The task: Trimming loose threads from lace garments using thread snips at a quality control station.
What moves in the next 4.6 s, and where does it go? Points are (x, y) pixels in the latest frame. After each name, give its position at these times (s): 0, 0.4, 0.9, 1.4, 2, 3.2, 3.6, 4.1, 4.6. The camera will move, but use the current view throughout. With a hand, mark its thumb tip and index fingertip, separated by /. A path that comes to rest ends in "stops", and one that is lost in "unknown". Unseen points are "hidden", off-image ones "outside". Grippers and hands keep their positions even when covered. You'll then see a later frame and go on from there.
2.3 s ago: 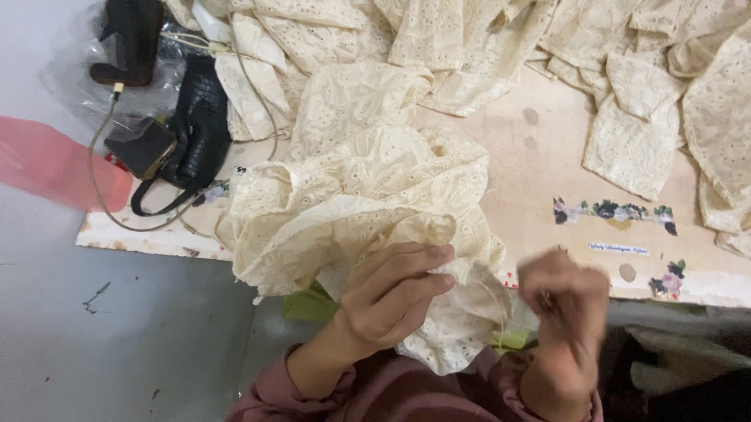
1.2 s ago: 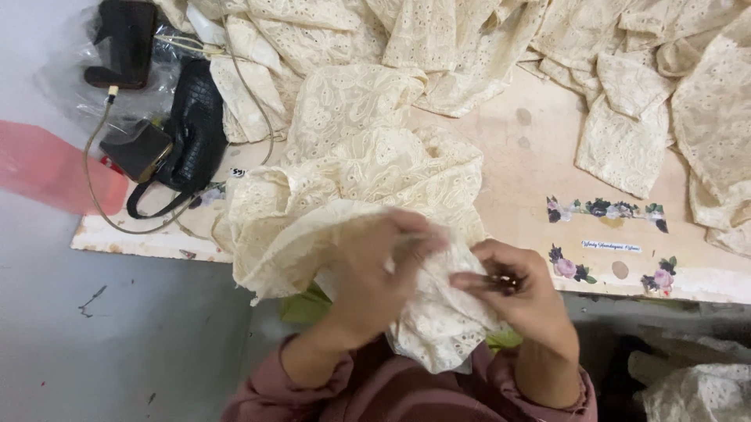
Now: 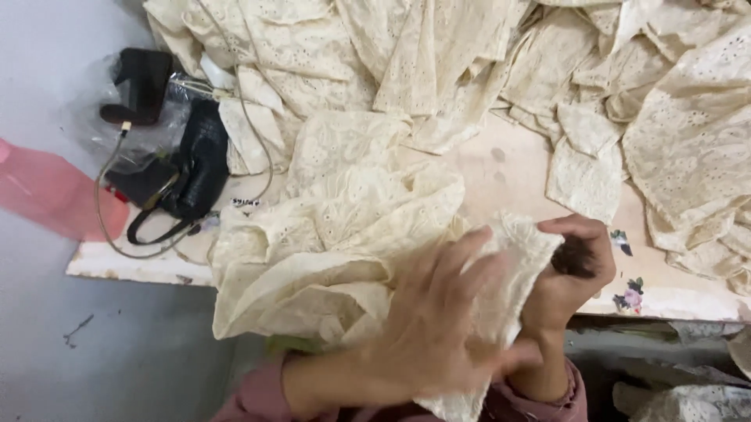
black thread snips: (571, 258) (558, 236) (657, 247) (650, 273) (529, 261) (627, 263) (584, 241) (574, 310) (508, 277)
cream lace garment: (375, 252) (383, 245) (391, 258) (395, 256) (374, 249) (414, 214) (413, 203) (400, 207) (403, 210)
left hand: (518, 339)/(499, 257) (385, 309)/(355, 275) (302, 174)/(295, 184) (304, 186)/(261, 138) (413, 166)/(422, 186) (501, 284)/(497, 271) (449, 261)/(453, 266) (447, 268)/(444, 268) (449, 254)/(448, 262)
right hand: (528, 233)/(547, 229) (548, 219)/(542, 205) (629, 271)/(608, 239) (613, 272)/(599, 265) (494, 258)/(494, 250) (595, 234)/(611, 250) (560, 226)/(561, 245) (512, 315)/(524, 313) (502, 254)/(480, 243)

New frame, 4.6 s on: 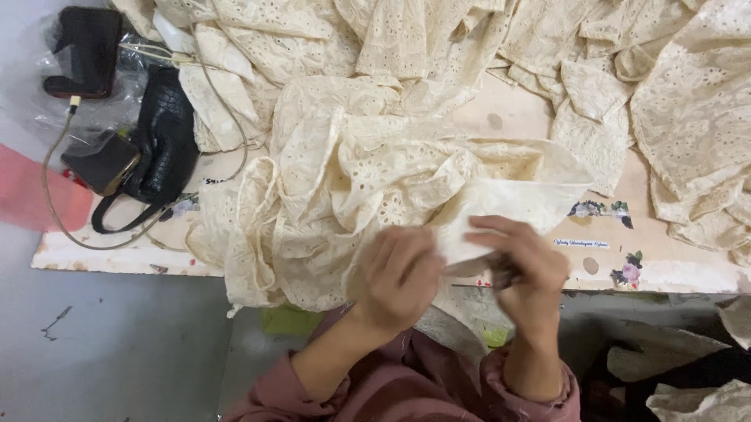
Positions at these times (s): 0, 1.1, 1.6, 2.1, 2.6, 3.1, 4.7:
black thread snips: (505, 271) (496, 283) outside (714, 285) (682, 306) (633, 295) (674, 243)
cream lace garment: (387, 199) (354, 221) (389, 206) (401, 204) (430, 165) (369, 183) (475, 180)
left hand: (439, 248)/(438, 259) (438, 269)/(407, 257) (294, 170)/(329, 125) (399, 150)/(415, 98) (388, 234)/(391, 203) (371, 281)/(334, 227) outside
right hand: (498, 244)/(473, 234) (476, 274)/(475, 227) (707, 216)/(691, 243) unknown

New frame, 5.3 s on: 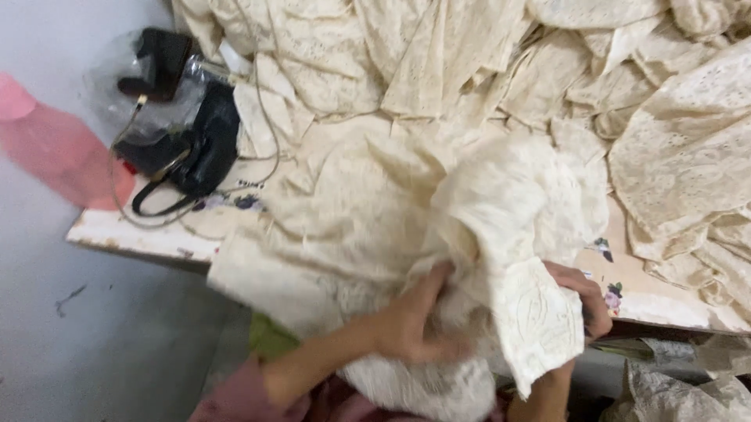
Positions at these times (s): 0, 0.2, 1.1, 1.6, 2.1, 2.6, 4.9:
black thread snips: hidden hidden hidden (521, 303) (682, 408) (531, 225) (558, 168)
cream lace garment: (428, 246) (438, 254) (519, 230) (446, 268) (582, 301) hidden hidden
left hand: (465, 341)/(446, 253) (389, 328)/(382, 314) (297, 158)/(301, 145) (434, 266)/(441, 226) (535, 371)/(564, 284) (523, 262)/(532, 246) (313, 357)/(323, 329)
right hand: (465, 299)/(492, 240) (494, 316)/(535, 261) (553, 360)/(619, 288) (478, 336)/(513, 223) (630, 393)/(660, 339) (517, 211)/(509, 193) (540, 145)/(550, 133)

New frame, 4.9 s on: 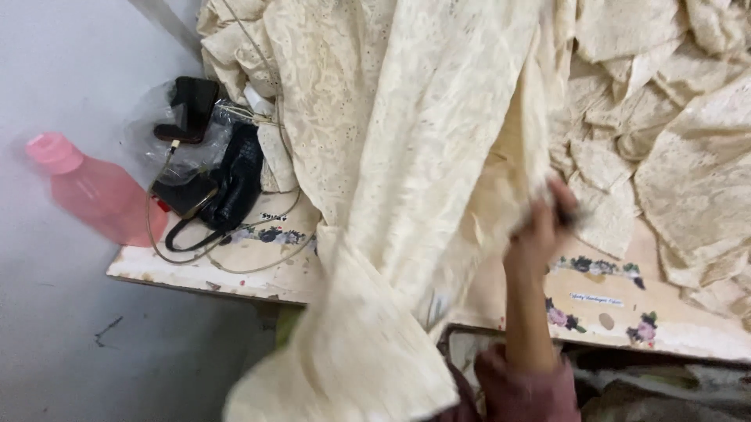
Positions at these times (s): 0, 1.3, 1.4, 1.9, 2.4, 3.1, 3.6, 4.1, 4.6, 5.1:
black thread snips: (559, 219) (596, 269) (588, 244) (546, 265) (522, 308) (523, 288) (482, 332) (541, 337) (560, 307) (537, 259)
cream lace garment: (411, 176) (392, 211) (388, 219) (370, 215) (379, 214) (371, 211) (375, 210) (382, 212) (379, 215) (374, 214)
left hand: (316, 410)/(326, 376) (352, 274)/(363, 236) (367, 283)/(350, 249) (403, 247)/(409, 252) (417, 263)/(417, 264) (390, 254)/(380, 247) (445, 294)/(432, 260) (404, 289)/(419, 292) (415, 269)/(404, 273) (412, 267)/(433, 261)
right hand: (540, 196)/(549, 185) (573, 258)/(552, 268) (561, 232)/(539, 216) (513, 253)/(514, 232) (499, 277)/(494, 278) (500, 274)/(503, 261) (443, 310)/(462, 285) (537, 296)/(523, 289) (511, 282)/(524, 275) (546, 264)/(540, 251)

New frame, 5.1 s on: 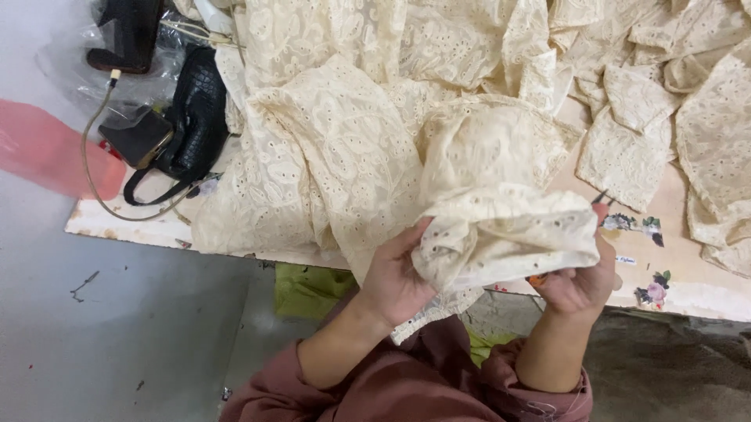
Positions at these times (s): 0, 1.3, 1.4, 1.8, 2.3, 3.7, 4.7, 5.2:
black thread snips: (587, 217) (523, 290) (517, 289) (565, 314) (587, 336) (554, 329) (567, 325) (570, 339)
cream lace garment: (381, 158) (392, 155) (389, 155) (388, 154) (391, 157) (393, 155) (393, 156) (397, 160)
left hand: (426, 225)/(453, 217) (443, 268)/(451, 298) (444, 268)/(468, 291) (442, 261)/(471, 260) (450, 254)/(444, 264) (439, 248)/(445, 211) (482, 266)/(491, 283) (487, 272)/(495, 289)
right hand: (597, 223)/(593, 208) (500, 299)/(530, 295) (500, 298)/(524, 293) (519, 288)/(537, 276) (529, 308)/(561, 295) (518, 285)/(567, 305) (517, 312)/(553, 283) (517, 332)/(538, 282)

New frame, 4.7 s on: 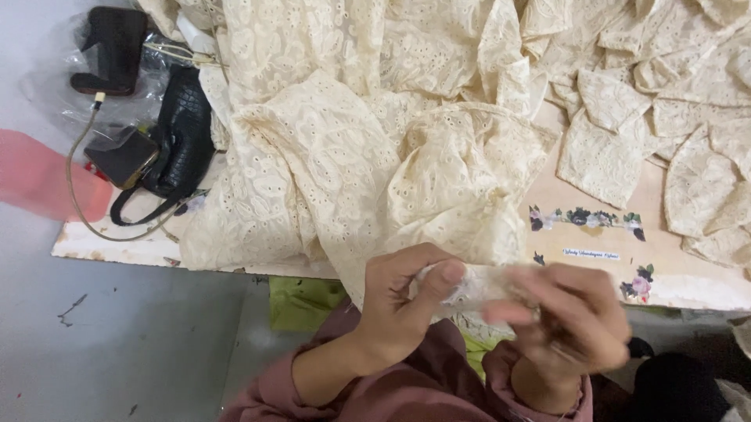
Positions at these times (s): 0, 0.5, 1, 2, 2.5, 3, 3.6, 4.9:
black thread snips: (542, 319) (544, 332) (575, 336) (509, 286) (527, 298) (553, 290) (522, 300) (540, 274)
left hand: (456, 266)/(468, 282) (460, 271)/(471, 288) (452, 268)/(459, 274) (461, 277)/(470, 283) (459, 278)/(480, 279) (469, 286)/(445, 285) (470, 283)/(445, 281) (384, 268)/(395, 262)
right hand: (496, 310)/(527, 279) (494, 329)/(513, 278) (530, 350)/(552, 303) (497, 291)/(510, 279) (508, 310)/(535, 273) (529, 263)/(534, 248) (513, 310)/(548, 283) (527, 250)/(536, 231)

